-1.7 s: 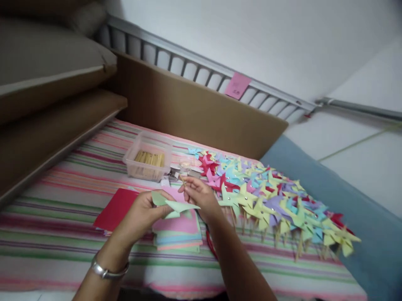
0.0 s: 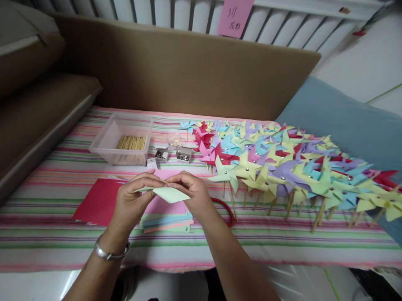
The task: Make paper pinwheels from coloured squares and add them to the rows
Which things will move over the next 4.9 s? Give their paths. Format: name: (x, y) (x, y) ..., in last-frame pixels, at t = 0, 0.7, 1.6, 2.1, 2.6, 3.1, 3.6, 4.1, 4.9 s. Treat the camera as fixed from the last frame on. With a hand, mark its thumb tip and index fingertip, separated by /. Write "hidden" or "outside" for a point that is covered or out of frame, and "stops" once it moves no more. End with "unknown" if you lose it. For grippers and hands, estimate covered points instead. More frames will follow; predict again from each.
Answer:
light green paper pinwheel: (165, 193) (165, 193) (164, 193) (164, 192) (163, 191) (160, 190) (158, 188) (146, 176) (136, 171)
thin wooden stick: hidden hidden hidden hidden hidden hidden hidden (168, 183) (158, 187)
left hand: (163, 188)/(164, 187) (163, 188)/(164, 187) (161, 188)/(163, 187) (161, 187)/(162, 187) (160, 186)/(159, 187) (156, 186)/(155, 187) (156, 185)/(152, 178) (148, 178)/(145, 173) (134, 172)/(130, 161)
right hand: (166, 183)/(165, 184) (168, 182)/(165, 184) (167, 182)/(164, 184) (168, 182)/(162, 185) (168, 184)/(159, 184) (169, 186)/(156, 183) (171, 187)/(156, 183) (172, 185)/(165, 184) (167, 194)/(166, 197)

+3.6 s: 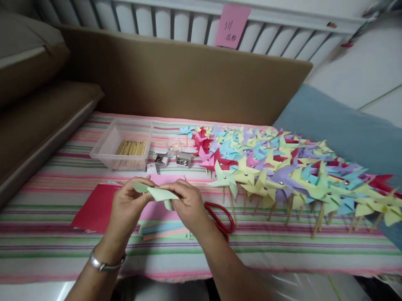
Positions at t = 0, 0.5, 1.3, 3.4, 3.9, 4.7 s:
light green paper pinwheel: (158, 194) (150, 181) (144, 176) (187, 134) stops
thin wooden stick: hidden (168, 189) (158, 193) hidden hidden hidden
small box of metal pins: (183, 159) (183, 159) (183, 159) (183, 159) (179, 161) (170, 163)
left hand: (156, 191)/(153, 184) (148, 184)/(145, 179) (135, 178)/(131, 167) (94, 174)/(95, 167) (76, 179)/(79, 171) (70, 179)/(73, 172)
right hand: (171, 193)/(156, 189) (173, 191)/(165, 190) (167, 200)/(166, 203) unknown

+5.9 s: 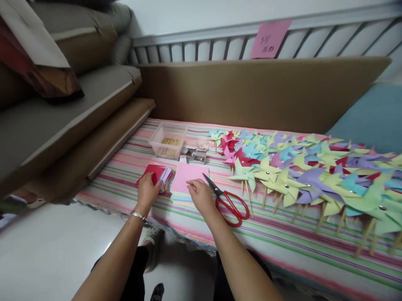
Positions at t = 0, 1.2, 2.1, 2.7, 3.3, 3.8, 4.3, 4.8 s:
red paper square: (153, 175) (197, 164) hidden hidden (156, 159) (157, 162) (160, 164) (162, 164)
red-handled scissors: (220, 195) (220, 195) (219, 195) (224, 190) (194, 195) (193, 200) stops
left hand: (160, 180)/(156, 173) (184, 165)/(190, 167) unknown
right hand: (189, 186)/(185, 183) (202, 166)/(201, 166) (222, 201)/(219, 191) (210, 193)/(214, 184) (183, 192)/(184, 195) (181, 196)/(182, 202) (177, 198)/(179, 202) (175, 197)/(177, 200)

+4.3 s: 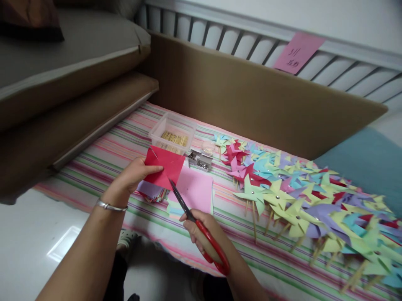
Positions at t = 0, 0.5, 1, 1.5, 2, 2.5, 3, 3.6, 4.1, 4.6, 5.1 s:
red paper square: (164, 168) (167, 169) (167, 169) (167, 169) (168, 169) (159, 157) (163, 151) (174, 156) (180, 158) (184, 159) (183, 159)
red-handled scissors: (192, 218) (193, 217) (192, 217) (192, 216) (192, 216) (192, 216) (188, 215) (204, 210) stops
left hand: (165, 168)/(164, 166) (169, 170)/(169, 166) (169, 170)/(169, 167) (169, 170)/(168, 167) (170, 170)/(170, 166) (162, 158)/(160, 155) (167, 156)/(162, 152) (175, 162)/(173, 157) (180, 164)/(178, 158) (184, 164)/(181, 159) (185, 164)/(181, 159)
right hand: (183, 220)/(182, 223) (180, 218)/(180, 219) (179, 218)/(180, 219) (179, 218)/(180, 220) (180, 218)/(182, 221) (188, 225)/(181, 213) (181, 217)/(176, 216) (192, 207)/(188, 210) stops

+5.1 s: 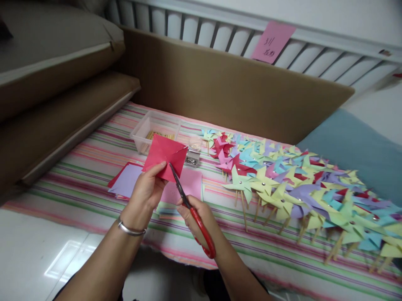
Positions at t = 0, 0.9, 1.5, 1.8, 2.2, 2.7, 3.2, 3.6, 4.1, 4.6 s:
red paper square: (166, 158) (147, 152) (199, 177) (188, 187) (158, 161) (154, 158) (160, 159) (159, 159) (134, 152) (186, 176)
red-handled scissors: (190, 207) (186, 210) (225, 184) (216, 189) (198, 196) (178, 211) (182, 209) (181, 209) (182, 208) (213, 190)
left hand: (167, 163)/(164, 158) (151, 156)/(147, 152) (194, 178)/(195, 178) (186, 184)/(187, 182) (161, 160)/(157, 157) (156, 157)/(153, 156) (161, 160)/(156, 157) (160, 160)/(156, 156) (139, 152)/(134, 149) (187, 175)/(186, 172)
right hand: (175, 206)/(178, 208) (183, 218)/(177, 209) (206, 188)/(210, 179) (199, 195)/(200, 180) (190, 198)/(187, 186) (169, 210)/(167, 209) (171, 208)/(168, 207) (170, 208)/(168, 210) (174, 216)/(172, 204) (196, 188)/(203, 178)

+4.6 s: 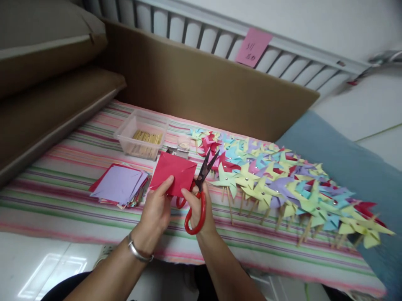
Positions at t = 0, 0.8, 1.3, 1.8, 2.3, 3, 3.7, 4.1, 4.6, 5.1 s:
red paper square: (173, 176) (152, 166) (146, 159) (149, 161) (148, 160) (140, 159) (160, 164) (174, 169) (171, 182) (157, 170)
red-handled scissors: (199, 187) (190, 193) (170, 208) (171, 207) (171, 208) (188, 197) (191, 203) stops
left hand: (174, 175)/(174, 171) (154, 162)/(151, 160) (145, 158)/(143, 157) (147, 161)/(145, 159) (146, 160)/(145, 159) (140, 163)/(136, 156) (160, 168)/(157, 162) (155, 161)/(160, 163) (175, 180)/(173, 174) (160, 168)/(158, 165)
right hand: (184, 187)/(190, 176) (181, 192)/(180, 184) (161, 207)/(158, 213) (161, 206)/(158, 210) (160, 207)/(158, 212) (186, 202)/(180, 189) (177, 169)/(174, 171) (184, 170)/(182, 169) (180, 179)/(181, 179) (184, 173)/(181, 165)

